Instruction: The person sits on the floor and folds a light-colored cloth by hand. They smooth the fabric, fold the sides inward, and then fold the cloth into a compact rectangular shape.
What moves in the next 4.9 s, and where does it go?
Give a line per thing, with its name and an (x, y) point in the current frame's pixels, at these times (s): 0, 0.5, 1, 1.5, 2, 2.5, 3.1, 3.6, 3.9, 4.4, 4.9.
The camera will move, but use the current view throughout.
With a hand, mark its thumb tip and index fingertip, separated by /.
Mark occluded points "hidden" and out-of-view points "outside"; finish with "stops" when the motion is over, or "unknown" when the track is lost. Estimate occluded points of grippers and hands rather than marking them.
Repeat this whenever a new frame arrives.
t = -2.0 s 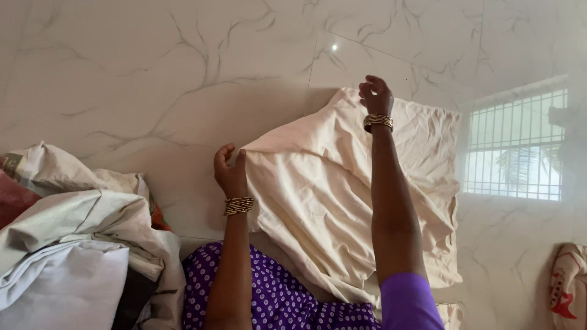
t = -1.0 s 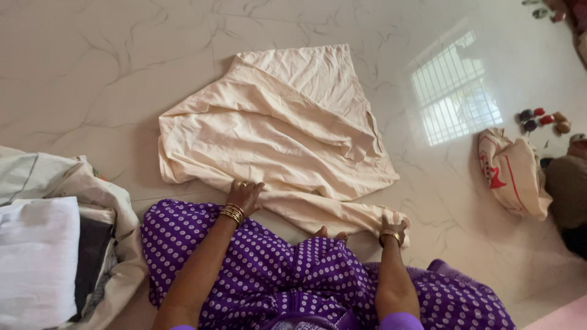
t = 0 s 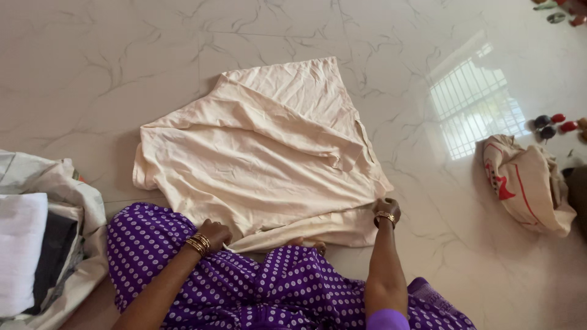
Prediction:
cream long-sleeved shirt: (266, 154) (270, 146) (270, 147) (271, 147) (273, 153) (258, 132) (252, 125) (249, 115) (250, 117) (249, 113) (247, 131)
left hand: (225, 243)/(224, 246) (231, 241)/(234, 239) (257, 181)/(253, 176) (255, 183)/(251, 163) (218, 155)/(206, 140) (193, 124)/(181, 104) (191, 120)/(181, 103) (207, 189)/(213, 181) (201, 176)/(204, 173) (195, 155)/(185, 146) (166, 171)/(161, 168)
right hand: (377, 197)/(386, 199) (386, 202)/(387, 200) (377, 176)/(386, 174) (373, 182)/(381, 184) (325, 158)/(335, 145) (276, 130)/(287, 118) (290, 124)/(297, 115) (336, 226)/(347, 216) (366, 181)/(374, 179) (317, 156)/(317, 146) (303, 207)/(304, 206)

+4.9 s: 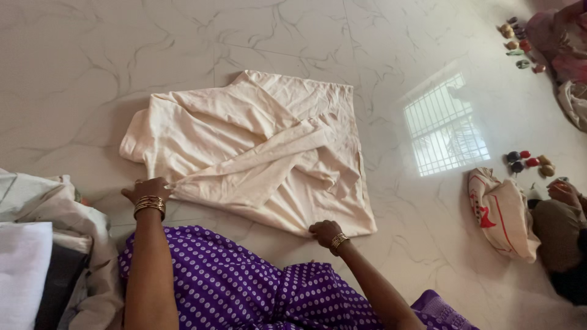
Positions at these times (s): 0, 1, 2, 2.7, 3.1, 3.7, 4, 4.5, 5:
cream long-sleeved shirt: (261, 151) (263, 161) (263, 174) (268, 175) (266, 169) (264, 173) (268, 175) (262, 170) (272, 171)
left hand: (172, 189)/(166, 186) (171, 189)/(162, 187) (255, 215)/(250, 191) (269, 233)/(266, 208) (270, 229)/(266, 203) (267, 230)/(265, 207) (262, 233)/(268, 215) (262, 233)/(262, 213) (260, 196)/(255, 177)
right hand: (314, 233)/(315, 232) (413, 153)/(416, 150) (364, 217)/(371, 221) (336, 137)/(337, 144) (356, 152)/(358, 152) (357, 164)/(364, 165) (352, 141)/(353, 143) (361, 176)/(372, 173) (338, 175)/(350, 165)

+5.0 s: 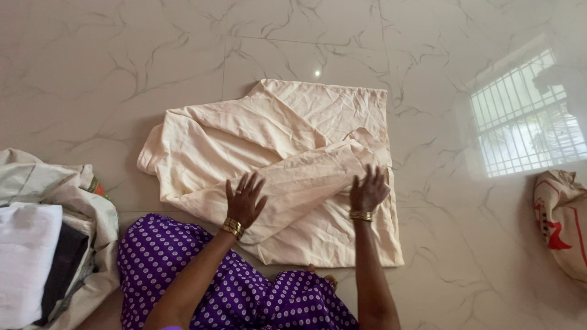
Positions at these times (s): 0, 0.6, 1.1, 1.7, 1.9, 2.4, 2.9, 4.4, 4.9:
cream long-sleeved shirt: (280, 171) (279, 162) (274, 150) (276, 153) (284, 159) (285, 171) (287, 146) (295, 162) (300, 155)
left hand: (266, 197)/(263, 177) (220, 134)/(207, 114) (220, 125)/(208, 105) (219, 124)/(208, 104) (221, 126)/(210, 105) (250, 154)/(245, 137) (245, 178)/(242, 160) (261, 180)/(256, 160) (197, 147)/(185, 145)
right hand: (355, 176)/(368, 165) (303, 174)/(317, 159) (305, 161)/(319, 147) (306, 163)/(320, 149) (308, 166)/(323, 152) (287, 179)/(300, 165) (391, 226)/(413, 227) (280, 179)/(287, 162) (264, 170)/(270, 152)

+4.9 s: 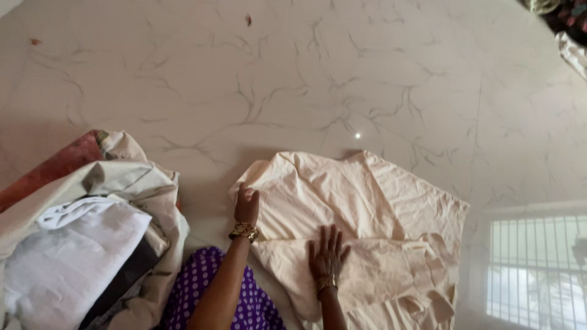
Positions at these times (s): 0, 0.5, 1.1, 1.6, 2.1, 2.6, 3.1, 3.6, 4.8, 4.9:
cream long-sleeved shirt: (353, 238) (340, 221) (337, 241) (319, 232) (326, 234) (321, 238) (324, 241) (324, 239) (332, 242) (340, 241)
left hand: (258, 189)/(244, 180) (250, 182)/(239, 176) (291, 205)/(285, 191) (320, 198)/(321, 180) (323, 199)/(325, 181) (326, 194)/(325, 175) (326, 191)/(326, 172) (327, 189)/(326, 170) (329, 306)/(335, 285) (318, 293)/(325, 279)
right hand: (312, 238)/(324, 222) (253, 200)/(264, 180) (328, 189)/(345, 181) (326, 197)/(335, 184) (332, 191)/(345, 179) (349, 196)/(362, 182) (417, 204)/(435, 203) (339, 241)/(357, 227) (424, 271)/(422, 277) (446, 272)/(439, 271)

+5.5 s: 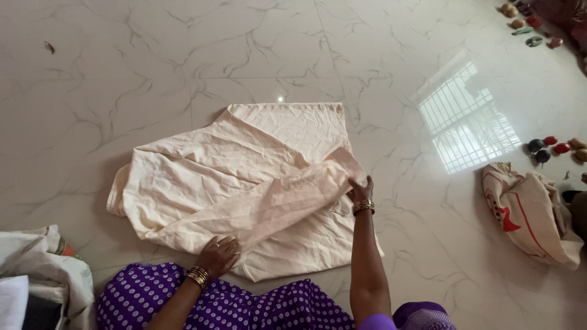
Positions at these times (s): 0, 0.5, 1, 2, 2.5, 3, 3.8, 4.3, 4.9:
cream long-sleeved shirt: (252, 188) (251, 193) (247, 191) (248, 196) (256, 191) (253, 196) (252, 201) (249, 183) (243, 181)
left hand: (238, 256)/(238, 240) (246, 243)/(239, 219) (244, 240)/(236, 218) (228, 236)/(222, 219) (219, 250)/(223, 243) (216, 250)/(220, 248) (220, 260)/(223, 262) (216, 235)/(212, 234) (211, 230)/(206, 231)
right hand: (348, 178)/(369, 173) (286, 203)/(293, 186) (308, 176)/(319, 165) (353, 196)/(360, 192) (368, 240)/(381, 245) (381, 247)/(390, 251) (391, 228)/(392, 226) (373, 177)/(371, 177) (326, 198)/(328, 188)

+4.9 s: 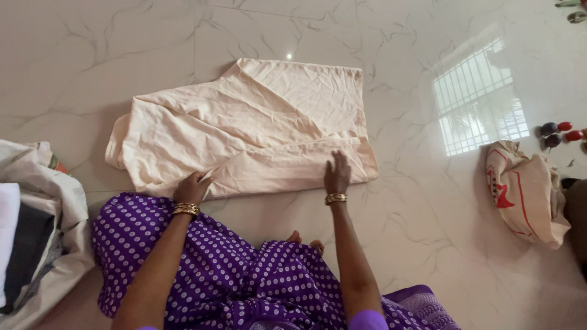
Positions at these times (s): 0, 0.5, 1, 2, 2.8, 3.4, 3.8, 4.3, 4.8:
cream long-sleeved shirt: (248, 133) (250, 132) (243, 131) (251, 136) (252, 143) (255, 145) (253, 130) (247, 149) (249, 156)
left hand: (211, 176)/(205, 177) (263, 180)/(260, 162) (263, 175)/(260, 156) (248, 184)/(242, 163) (250, 178)/(245, 159) (202, 113)/(200, 107) (198, 96)/(183, 75) (177, 143)/(176, 138) (188, 148)/(189, 133)
right hand: (329, 161)/(333, 152) (277, 174)/(287, 158) (342, 149)/(360, 144) (288, 161)/(300, 145) (314, 164)/(326, 149) (344, 120)/(344, 116) (343, 78)/(341, 66) (362, 130)/(358, 125) (362, 150)/(360, 143)

